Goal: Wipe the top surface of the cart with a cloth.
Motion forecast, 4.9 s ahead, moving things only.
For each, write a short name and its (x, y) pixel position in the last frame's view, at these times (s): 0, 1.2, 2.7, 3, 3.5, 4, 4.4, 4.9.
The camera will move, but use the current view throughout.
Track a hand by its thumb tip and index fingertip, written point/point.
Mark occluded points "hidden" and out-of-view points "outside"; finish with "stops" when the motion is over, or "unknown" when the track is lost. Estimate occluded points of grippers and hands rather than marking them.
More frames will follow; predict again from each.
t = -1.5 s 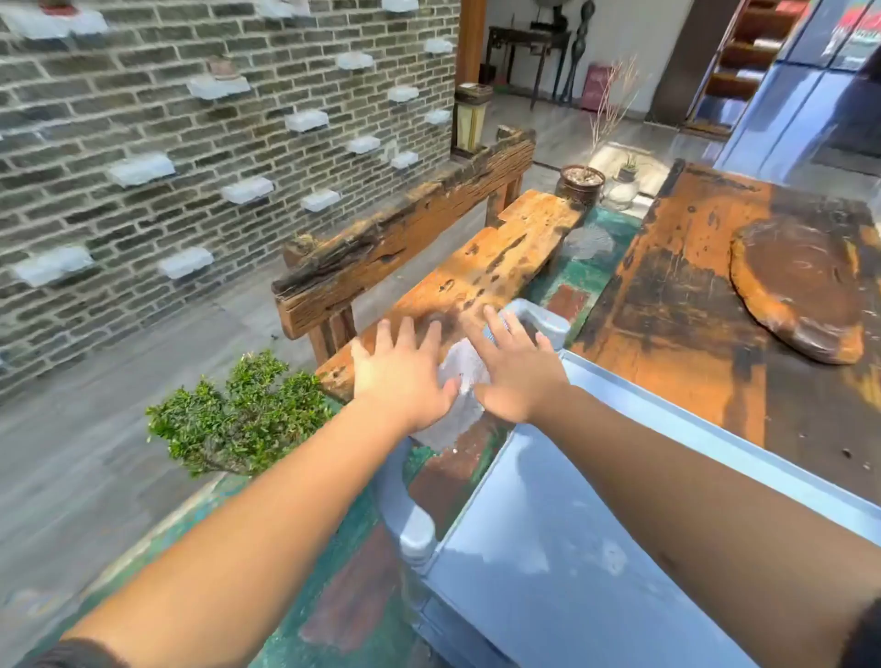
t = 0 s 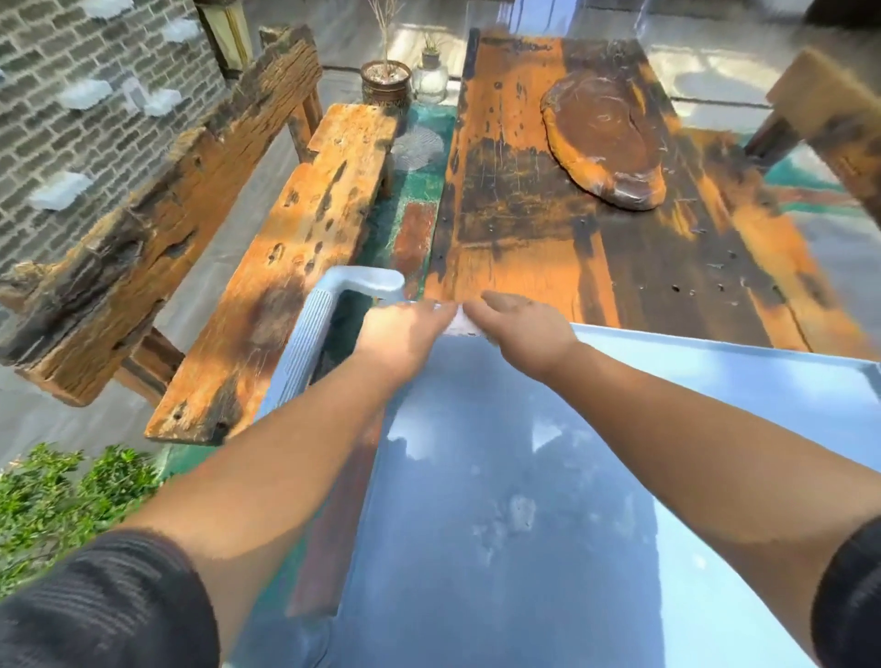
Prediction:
white cleaning cloth: (461, 322) (468, 375) (463, 599) (522, 574) (528, 551) (529, 456) (528, 374) (521, 383)
left hand: (426, 327)/(451, 300) (437, 421)/(423, 373) (462, 466)/(467, 424) (459, 465)/(464, 423) (475, 470)/(477, 433) (476, 468)/(471, 427) (481, 468)/(473, 417) (477, 460)/(470, 413)
right hand: (508, 329)/(473, 303) (430, 413)/(416, 372) (409, 641)/(409, 573) (465, 569)/(491, 513) (479, 582)/(486, 520) (488, 452)/(505, 411) (489, 374)/(503, 342) (490, 390)/(492, 356)

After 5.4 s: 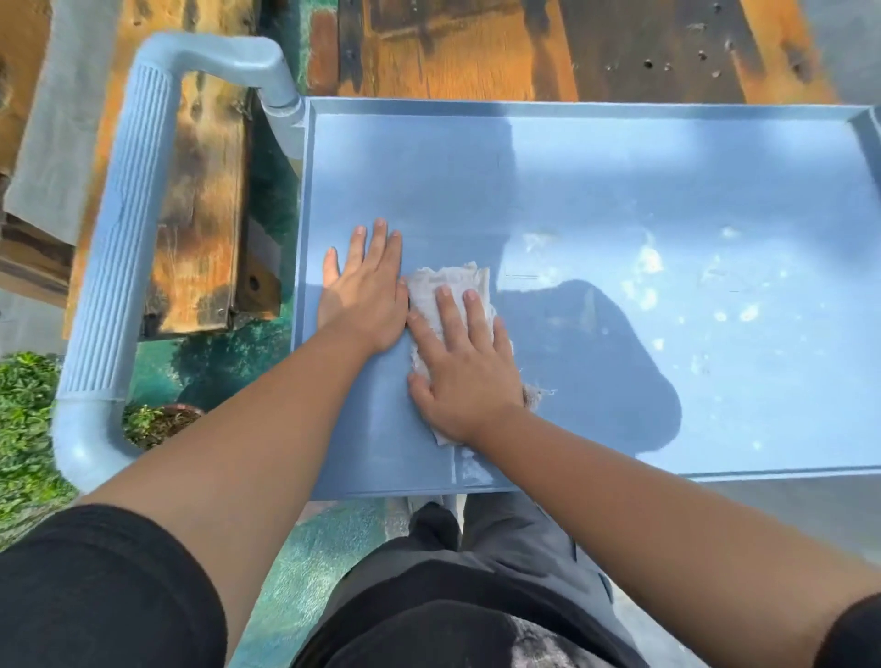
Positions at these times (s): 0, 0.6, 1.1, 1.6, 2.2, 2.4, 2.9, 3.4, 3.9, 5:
white cleaning cloth: (454, 353) (530, 400) (548, 374) (541, 261) (534, 173) (529, 199) (533, 373) (626, 400) (633, 321) (610, 170)
left hand: (396, 276)/(391, 232) (418, 282)/(408, 238) (491, 287)/(478, 240) (488, 284)/(467, 234) (485, 286)/(469, 235) (484, 285)/(470, 235) (475, 277)/(471, 232) (481, 281)/(467, 238) (560, 290)/(544, 239) (573, 278)/(548, 226)
right hand: (414, 372)/(418, 312) (480, 414)/(493, 354) (492, 377)/(511, 319) (498, 259)/(510, 216) (505, 167)/(503, 136) (503, 205)/(495, 169) (492, 383)/(494, 330) (571, 409)/(585, 350) (583, 324)/(598, 271) (579, 175)/(575, 140)

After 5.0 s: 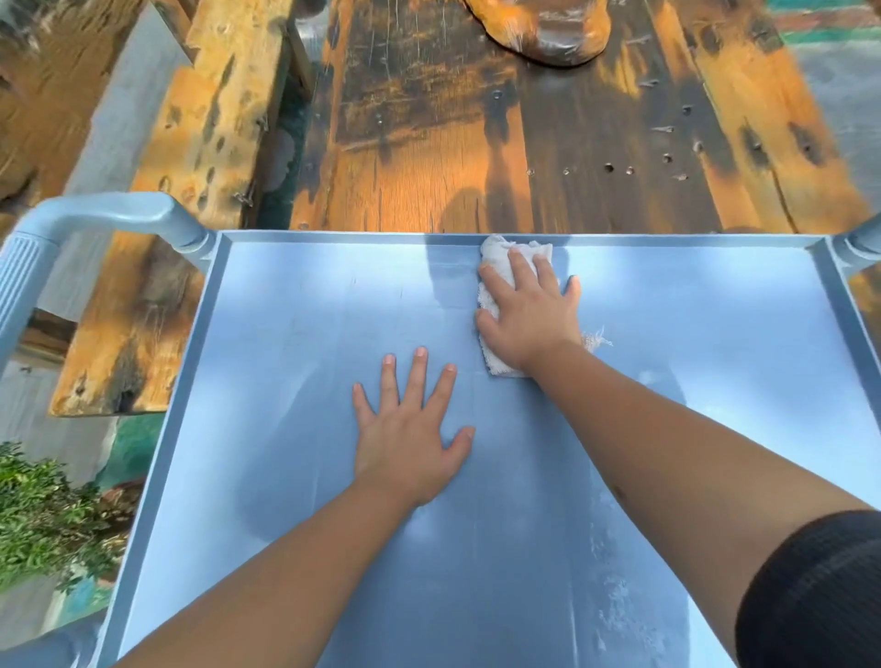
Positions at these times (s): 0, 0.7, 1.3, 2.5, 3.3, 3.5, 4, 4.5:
white cleaning cloth: (519, 303) (526, 493) (549, 297) (495, 415) (541, 581) (615, 596) (616, 586) (617, 431)
left hand: (465, 424)/(445, 364) (458, 416)/(446, 363) (458, 416)/(443, 362) (457, 417)/(445, 361) (462, 443)/(447, 377) (463, 437)/(448, 377) (549, 433)/(535, 372) (550, 430)/(536, 371)
right hand: (482, 309)/(485, 270) (477, 508)/(487, 442) (502, 289)/(567, 259) (462, 450)/(440, 389) (506, 623)/(507, 543) (555, 615)/(590, 530) (554, 600)/(570, 517) (564, 431)/(583, 375)

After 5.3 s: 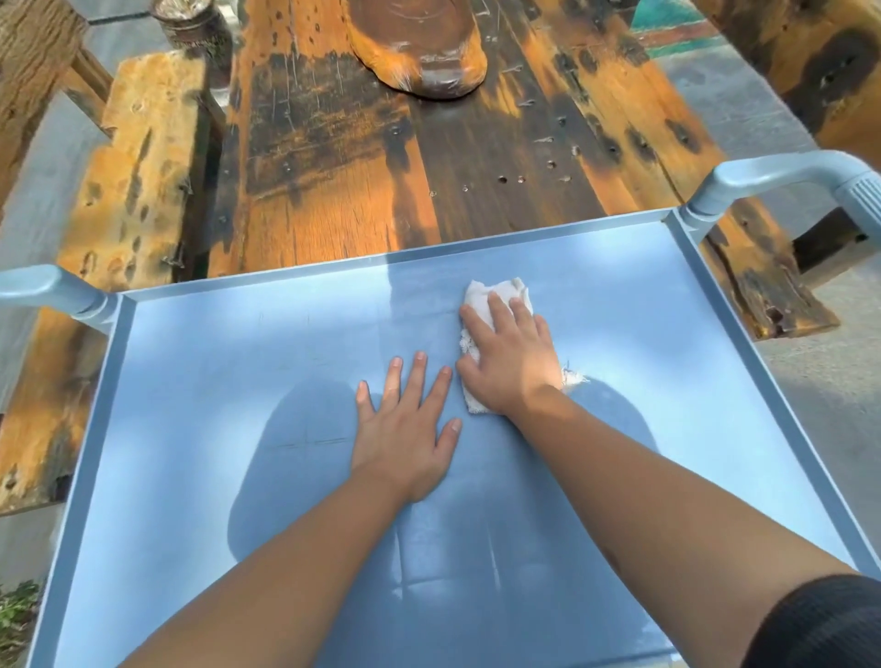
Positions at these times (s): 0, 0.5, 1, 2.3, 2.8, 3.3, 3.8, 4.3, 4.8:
white cleaning cloth: (498, 344) (563, 567) (596, 529) (533, 329) (588, 553) (705, 540) (704, 474) (643, 338) (611, 276)
left hand: (452, 416)/(442, 367) (453, 418)/(444, 368) (512, 418)/(493, 364) (510, 412)/(480, 358) (490, 408)/(477, 362) (546, 416)/(521, 366) (591, 437)/(570, 375) (595, 436)/(566, 367) (592, 442)/(567, 375)
right hand: (466, 357)/(467, 313) (521, 598)/(517, 517) (533, 542)/(566, 459) (513, 351)/(496, 312) (552, 586)/(542, 511) (641, 534)/(684, 469) (646, 456)/(713, 420) (597, 329)/(649, 295) (570, 277)/(595, 237)

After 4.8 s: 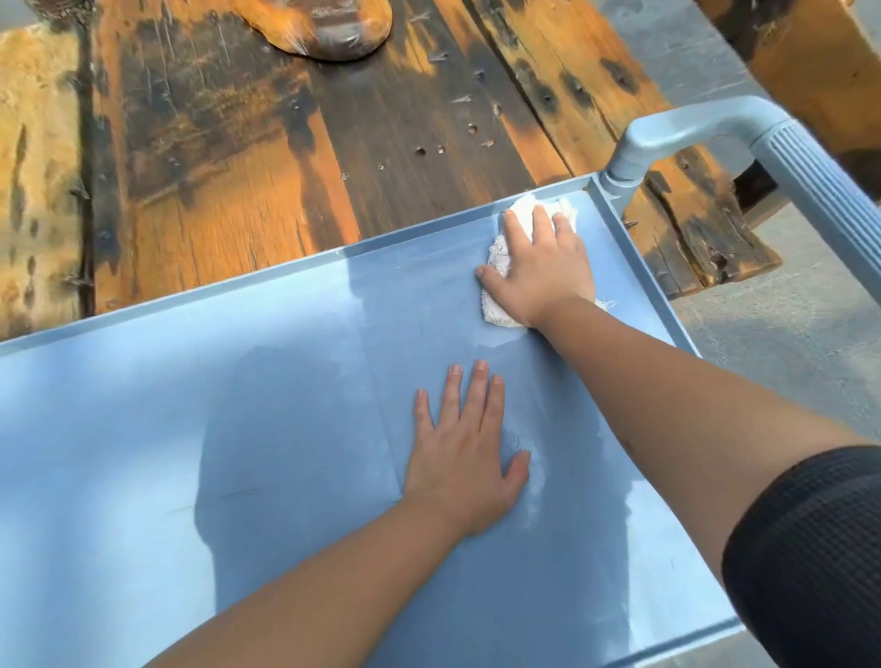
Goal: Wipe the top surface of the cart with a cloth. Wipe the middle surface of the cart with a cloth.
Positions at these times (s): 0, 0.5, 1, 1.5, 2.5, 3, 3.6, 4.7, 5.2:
white cleaning cloth: (530, 260) (478, 307) (405, 348) (263, 563) outside outside outside (252, 652) (244, 614)
left hand: (519, 451)/(490, 379) (434, 494)/(412, 418) (249, 607)/(212, 541) (238, 621)/(164, 551) outside outside outside (229, 665)/(209, 640) (221, 619)/(207, 578)
right hand: (484, 267)/(510, 217) (450, 336)/(439, 271) (370, 387)/(362, 312) (252, 637)/(193, 566) outside outside outside (257, 624)/(267, 613) (242, 655)/(223, 595)

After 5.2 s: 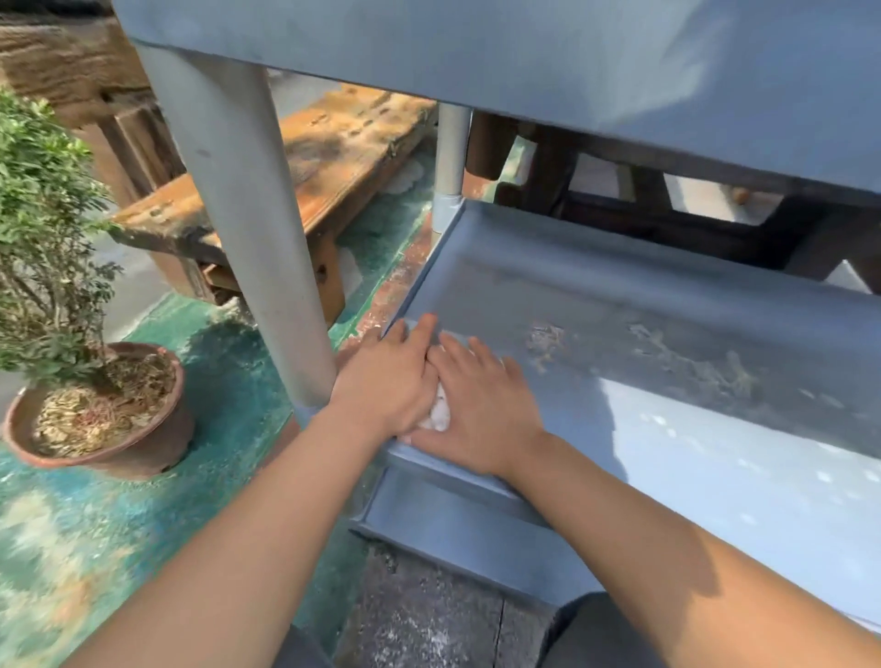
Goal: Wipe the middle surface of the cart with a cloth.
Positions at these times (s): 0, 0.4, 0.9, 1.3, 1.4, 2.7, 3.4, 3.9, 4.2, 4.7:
white cleaning cloth: (436, 388) (432, 303) (458, 244) (460, 241) (452, 253) (522, 274) (507, 456) (558, 345) (558, 288) (578, 261)
left hand: (428, 356)/(425, 317) (464, 385)/(426, 325) (479, 418)/(479, 343) (482, 420)/(482, 348) (481, 416)/(476, 341) (517, 378)/(486, 333) (502, 361)/(491, 335) (533, 343)/(508, 327) (570, 371)/(539, 322) (569, 373)/(542, 320)
right hand: (403, 434)/(428, 348) (420, 311)/(439, 272) (448, 251)/(455, 223) (441, 246)/(453, 230) (433, 258)/(444, 241) (516, 280)/(523, 267) (494, 486)/(493, 421) (545, 359)/(547, 319) (549, 297)/(556, 269) (573, 264)/(581, 242)

